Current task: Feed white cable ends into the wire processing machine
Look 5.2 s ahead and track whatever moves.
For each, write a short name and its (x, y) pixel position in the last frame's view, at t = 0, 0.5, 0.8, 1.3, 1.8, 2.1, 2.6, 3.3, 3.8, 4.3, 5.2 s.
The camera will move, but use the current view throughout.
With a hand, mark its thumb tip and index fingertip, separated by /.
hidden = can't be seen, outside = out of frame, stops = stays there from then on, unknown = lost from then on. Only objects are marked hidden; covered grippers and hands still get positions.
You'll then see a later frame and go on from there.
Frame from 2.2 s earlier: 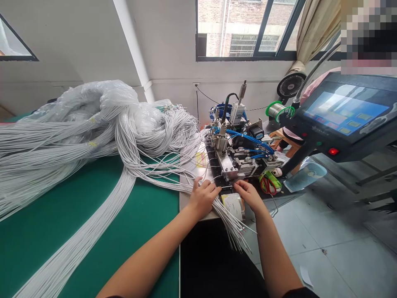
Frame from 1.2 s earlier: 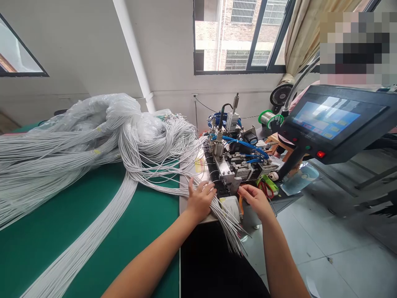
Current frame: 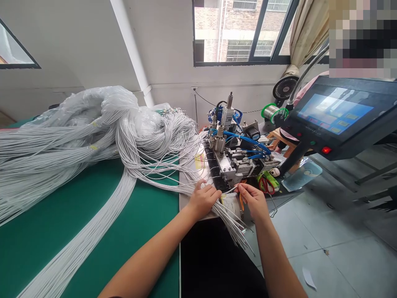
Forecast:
single white cable: (228, 192) (227, 186) (226, 185) (225, 187) (216, 179) (216, 179) (216, 179) hidden hidden hidden hidden
single white cable: hidden hidden hidden hidden hidden hidden hidden (225, 196) (227, 195) (233, 192) (229, 192)
left hand: (215, 193)/(218, 196) (211, 192)/(221, 189) (211, 193)/(220, 188) (210, 193)/(219, 189) (209, 194)/(217, 187) (210, 193)/(220, 191) (210, 194)/(221, 192) (217, 193)/(224, 193) (220, 197)/(224, 195) (215, 197)/(225, 193) (211, 192)/(221, 192)
right hand: (239, 187)/(235, 187) (233, 185)/(234, 187) (233, 184)/(233, 188) (232, 185)/(235, 190) (239, 187)/(240, 193) (241, 196)/(240, 200) (231, 215)/(227, 216) (229, 199)/(229, 203) (231, 201)/(229, 203) (246, 192)/(244, 189) (238, 187)/(235, 187)

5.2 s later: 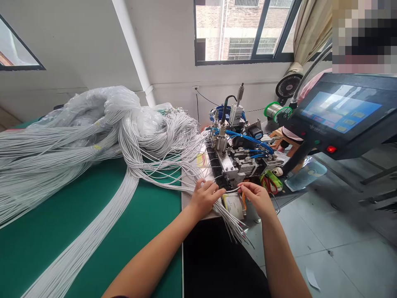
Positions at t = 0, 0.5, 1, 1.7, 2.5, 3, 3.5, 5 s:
single white cable: (231, 191) (228, 186) (227, 186) (218, 177) (218, 177) hidden hidden hidden
right hand: (241, 186)/(238, 187) (235, 185)/(236, 188) (234, 185)/(238, 190) (240, 187)/(242, 194) (235, 205)/(226, 201) (231, 208)/(224, 202) (229, 211)/(223, 203) (228, 210)/(222, 200)

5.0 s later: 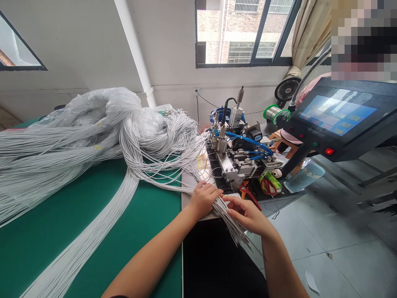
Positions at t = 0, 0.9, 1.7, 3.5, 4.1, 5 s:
bunch of white cables: (225, 213) (224, 213) (220, 205) (225, 213) stops
single white cable: hidden hidden hidden (231, 189) (227, 188) (217, 178)
left hand: (218, 194)/(222, 193) (222, 199)/(214, 201) (213, 192)/(215, 192) (217, 193)/(217, 195) (210, 197)/(220, 189) (210, 194)/(218, 187)
right hand: (228, 210)/(222, 201) (222, 222)/(218, 202) (226, 210)/(219, 207) unknown

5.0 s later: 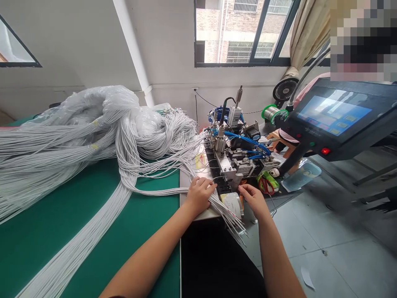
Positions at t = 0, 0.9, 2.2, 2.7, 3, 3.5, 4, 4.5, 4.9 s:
single white cable: hidden (228, 204) (227, 187) (226, 187) (226, 187) (216, 178) (216, 178) hidden hidden
single white cable: hidden hidden hidden hidden hidden (225, 206) (224, 204) (227, 187) (227, 188)
left hand: (208, 193)/(217, 187) (213, 191)/(220, 188) (208, 193)/(221, 188) (208, 196)/(220, 188) (209, 196)/(219, 188) (209, 195)/(218, 187) (209, 194)/(218, 188) (212, 192)/(221, 186) (216, 190)/(216, 191)
right hand: (239, 188)/(239, 192) (236, 209)/(237, 213) (233, 186)/(234, 189) (232, 185)/(235, 190) (233, 185)/(235, 191) (233, 209)/(236, 211) (230, 208)/(234, 212) (236, 185)/(238, 188) (238, 184)/(239, 189)

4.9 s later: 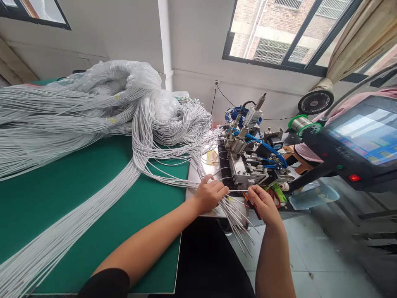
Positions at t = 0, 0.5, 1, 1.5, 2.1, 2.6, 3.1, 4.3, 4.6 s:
single white cable: (238, 191) (237, 193) (235, 190) (234, 190) (227, 178) (227, 178) hidden hidden hidden
left hand: (226, 191)/(224, 191) (220, 192)/(227, 193) (217, 193)/(227, 191) (218, 194)/(226, 191) (221, 192)/(228, 190) (225, 192)/(227, 192) (225, 195)/(227, 196) (218, 191)/(230, 191) (217, 191)/(228, 189)
right hand: (249, 190)/(248, 195) (248, 187)/(247, 191) (242, 189)/(244, 195) (242, 190)/(243, 196) (248, 206)/(246, 208) (249, 196)/(247, 200) (248, 192)/(246, 197) (244, 190)/(244, 194) (243, 189)/(243, 195)

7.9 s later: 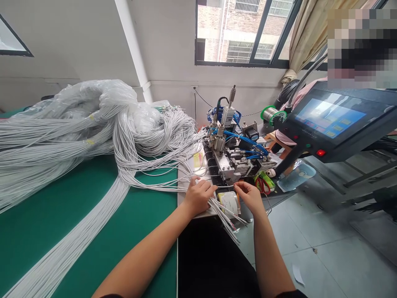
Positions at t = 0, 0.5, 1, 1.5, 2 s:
single white cable: (226, 186) (221, 186) (221, 186) (214, 176) (214, 176)
right hand: (234, 186)/(234, 187) (230, 184)/(233, 189) (231, 185)/(233, 190) (239, 192)/(239, 198) (225, 200)/(225, 204)

